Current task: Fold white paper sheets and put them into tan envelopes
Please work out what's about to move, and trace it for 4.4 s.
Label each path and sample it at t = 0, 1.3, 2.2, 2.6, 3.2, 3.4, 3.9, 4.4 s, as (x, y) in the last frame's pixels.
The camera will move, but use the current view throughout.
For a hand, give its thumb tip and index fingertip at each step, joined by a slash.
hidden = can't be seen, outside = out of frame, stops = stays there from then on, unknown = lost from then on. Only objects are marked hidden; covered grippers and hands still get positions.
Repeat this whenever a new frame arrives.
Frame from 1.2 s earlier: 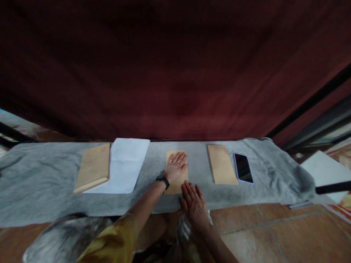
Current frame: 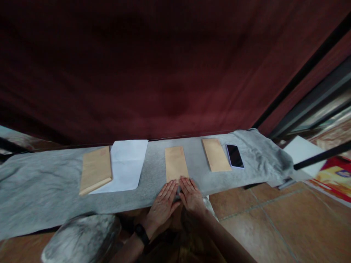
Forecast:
left hand: (178, 203)/(179, 186) (179, 199)/(179, 185) (178, 197)/(176, 186) (182, 187)/(183, 177) (182, 167)/(182, 157) (180, 184)/(184, 175) (179, 192)/(181, 184) (178, 186)/(182, 182)
right hand: (180, 193)/(179, 181) (181, 175)/(183, 165) (186, 196)/(185, 184) stops

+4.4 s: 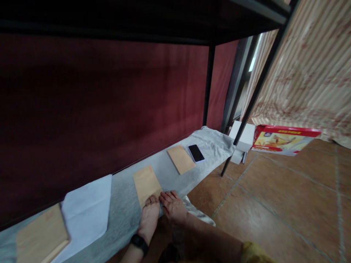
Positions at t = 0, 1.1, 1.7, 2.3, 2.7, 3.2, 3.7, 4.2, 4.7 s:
tan envelope: (148, 186) (146, 169) (157, 182) (158, 180) (159, 184) (157, 181) (168, 166) (170, 168) (182, 157)
left hand: (150, 206)/(155, 200) (144, 188)/(145, 190) (167, 196)/(169, 197) (166, 194)/(166, 184) (165, 173)/(162, 166) (157, 190)/(154, 187) (165, 181)/(159, 179) (170, 182)/(162, 176) (166, 191)/(166, 189)
right hand: (161, 209)/(158, 198) (167, 186)/(163, 186) (172, 188)/(170, 189) (171, 198)/(167, 190) (170, 199)/(165, 190) (169, 200)/(166, 190) (173, 177)/(169, 182) (175, 178)/(174, 185) (183, 165)/(184, 172)

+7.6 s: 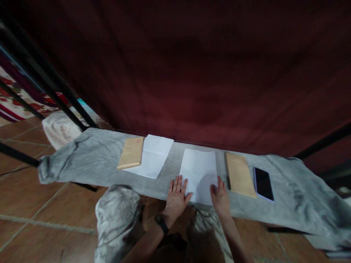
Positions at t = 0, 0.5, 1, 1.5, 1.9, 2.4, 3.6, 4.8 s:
left hand: (189, 194)/(186, 180) (191, 177)/(189, 167) (199, 166)/(200, 156) (189, 156)/(187, 149) (192, 176)/(193, 166) (187, 187)/(185, 175) (181, 198)/(185, 189) (180, 173)/(176, 163)
right hand: (213, 184)/(215, 177) (202, 178)/(204, 169) (200, 161)/(201, 155) (205, 156)/(210, 151) (199, 175)/(200, 166) (209, 190)/(214, 180) (212, 202)/(214, 189) (217, 189)/(214, 189)

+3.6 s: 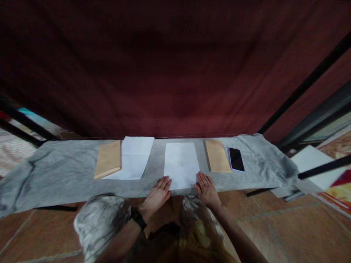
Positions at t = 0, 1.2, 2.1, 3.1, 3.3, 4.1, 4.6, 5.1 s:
left hand: (168, 191)/(171, 182) (162, 169)/(157, 160) (181, 175)/(180, 165) (181, 165)/(178, 158) (176, 166)/(174, 157) (176, 166)/(175, 158) (168, 175)/(164, 166) (183, 180)/(181, 169)
right hand: (196, 186)/(197, 175) (199, 175)/(197, 175) (187, 171)/(188, 162) (188, 165)/(191, 157) (188, 165)/(191, 157) (187, 167)/(191, 159) stops

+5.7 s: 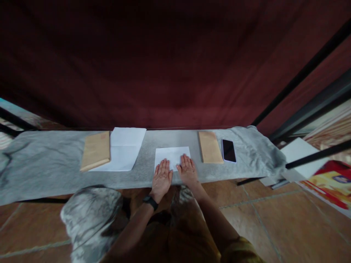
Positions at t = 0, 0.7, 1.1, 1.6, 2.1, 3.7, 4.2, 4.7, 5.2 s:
left hand: (170, 172)/(169, 162) (170, 166)/(168, 157) (170, 159)/(169, 151) (160, 161)/(156, 157) (161, 162)/(160, 161) (158, 166)/(157, 152) (159, 166)/(159, 156) (157, 164)/(153, 153) (170, 167)/(170, 159)
right hand: (179, 166)/(182, 157) (183, 163)/(184, 154) (175, 156)/(176, 149) (179, 156)/(183, 148) (175, 169)/(176, 159) unknown

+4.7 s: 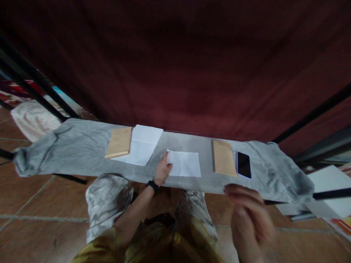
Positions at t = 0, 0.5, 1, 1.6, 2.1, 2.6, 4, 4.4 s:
left hand: (170, 164)/(168, 152) (182, 169)/(183, 161) (181, 163)/(182, 156) (174, 161)/(169, 153) (182, 165)/(180, 156) (180, 167)/(181, 158) (170, 170)/(167, 161) (191, 170)/(189, 161)
right hand: (224, 211)/(222, 202) (212, 188)/(212, 182) (182, 158)/(182, 153) (191, 160)/(195, 152) (191, 160)/(195, 152) (185, 164)/(187, 156) (193, 178)/(197, 167) (193, 177)/(198, 167)

